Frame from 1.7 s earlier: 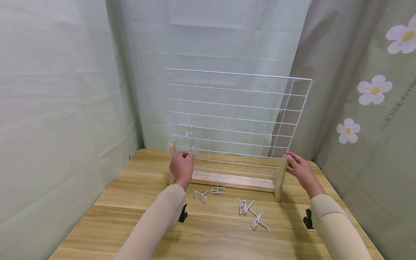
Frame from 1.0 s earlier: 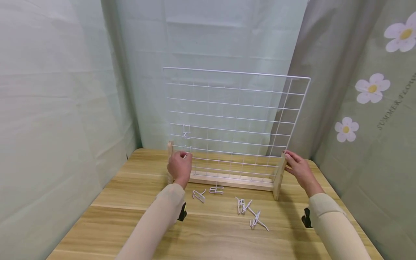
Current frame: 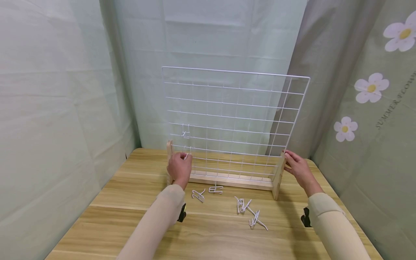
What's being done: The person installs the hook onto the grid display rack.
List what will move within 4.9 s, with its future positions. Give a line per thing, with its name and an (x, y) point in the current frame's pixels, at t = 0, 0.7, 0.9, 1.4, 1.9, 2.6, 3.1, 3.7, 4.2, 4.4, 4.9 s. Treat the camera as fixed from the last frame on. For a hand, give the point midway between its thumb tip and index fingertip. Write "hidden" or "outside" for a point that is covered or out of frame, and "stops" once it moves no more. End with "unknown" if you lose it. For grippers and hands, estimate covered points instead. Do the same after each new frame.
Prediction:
left hand: (180, 156) (180, 159) (179, 161) (179, 165) (182, 170) (189, 179) (192, 186) (195, 191) (196, 193) (196, 194) (191, 195)

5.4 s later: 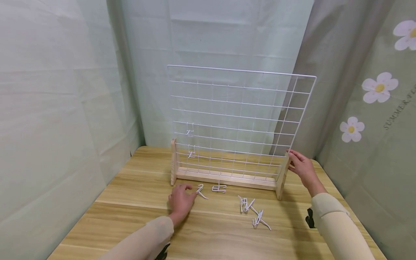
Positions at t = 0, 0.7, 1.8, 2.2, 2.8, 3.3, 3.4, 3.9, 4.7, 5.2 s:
left hand: (187, 192) (182, 188) (185, 188) (186, 191) (188, 197) (188, 197) (189, 197) stops

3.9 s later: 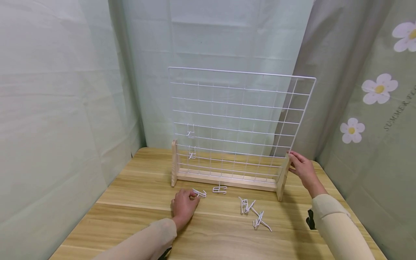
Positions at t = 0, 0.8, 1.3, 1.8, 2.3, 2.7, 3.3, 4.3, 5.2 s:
white metal hook: (200, 194) (200, 193) (199, 194) (200, 194) (200, 194) (200, 192) (200, 188) (199, 176) (203, 167)
left hand: (190, 200) (190, 200) (191, 201) (190, 201) (189, 199) (189, 197) (190, 193) (191, 182) (194, 172)

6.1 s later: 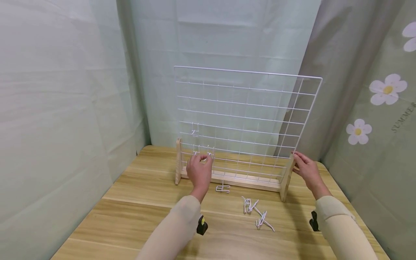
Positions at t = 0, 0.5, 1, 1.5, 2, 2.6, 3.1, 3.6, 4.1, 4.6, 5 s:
white metal hook: (210, 152) (210, 146) (209, 141) (209, 136) (210, 131) (211, 129) (211, 129) (211, 130) stops
left hand: (200, 158) (200, 153) (200, 147) (200, 142) (201, 137) (201, 135) (202, 135) (203, 135) (203, 136) (201, 139) (201, 142)

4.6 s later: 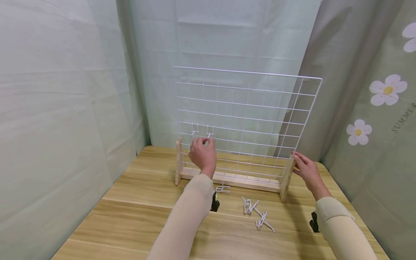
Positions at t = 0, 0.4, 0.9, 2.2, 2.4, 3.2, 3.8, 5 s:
left hand: (201, 140) (200, 143) (202, 147) (209, 161) (210, 164) (210, 173) (213, 179) (217, 181)

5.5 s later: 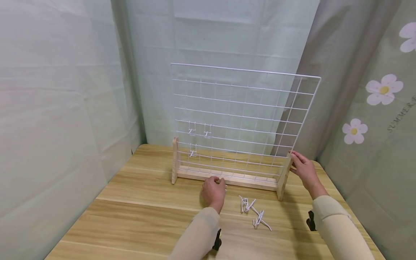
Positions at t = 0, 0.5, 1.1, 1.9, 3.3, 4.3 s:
left hand: (214, 180) (213, 180) (213, 182) (212, 184) (212, 188) (211, 188)

